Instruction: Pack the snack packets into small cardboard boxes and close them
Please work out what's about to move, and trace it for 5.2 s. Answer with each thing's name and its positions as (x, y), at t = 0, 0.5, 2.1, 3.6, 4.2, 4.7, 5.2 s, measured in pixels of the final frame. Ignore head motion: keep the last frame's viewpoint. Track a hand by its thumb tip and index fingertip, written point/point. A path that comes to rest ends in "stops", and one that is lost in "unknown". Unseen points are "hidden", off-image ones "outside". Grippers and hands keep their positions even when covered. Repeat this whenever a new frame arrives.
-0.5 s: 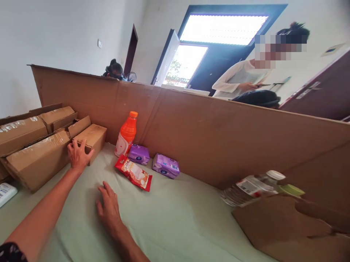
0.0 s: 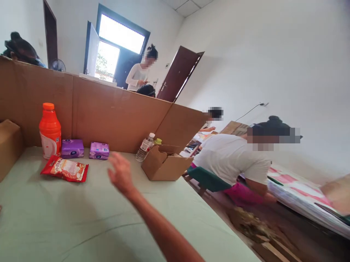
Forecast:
brown cardboard box with torn flap: (164, 164) (153, 174) (66, 248) (55, 240) (53, 252) (51, 245) outside
red and white snack packet: (66, 169) (66, 169) hidden outside hidden hidden hidden
right hand: (110, 170)/(108, 159) (154, 172)/(151, 171) unknown

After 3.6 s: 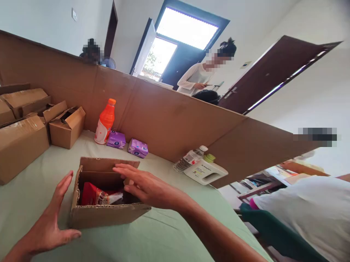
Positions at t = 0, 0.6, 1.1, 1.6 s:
brown cardboard box with torn flap: (107, 194) (116, 205) (104, 201) (41, 153)
left hand: (82, 223)/(73, 178) (81, 201)/(82, 173) (79, 221)/(87, 196) (40, 162)/(30, 155)
right hand: (126, 188)/(112, 170) (133, 185)/(123, 176) (128, 185)/(120, 175) (95, 197)/(90, 190)

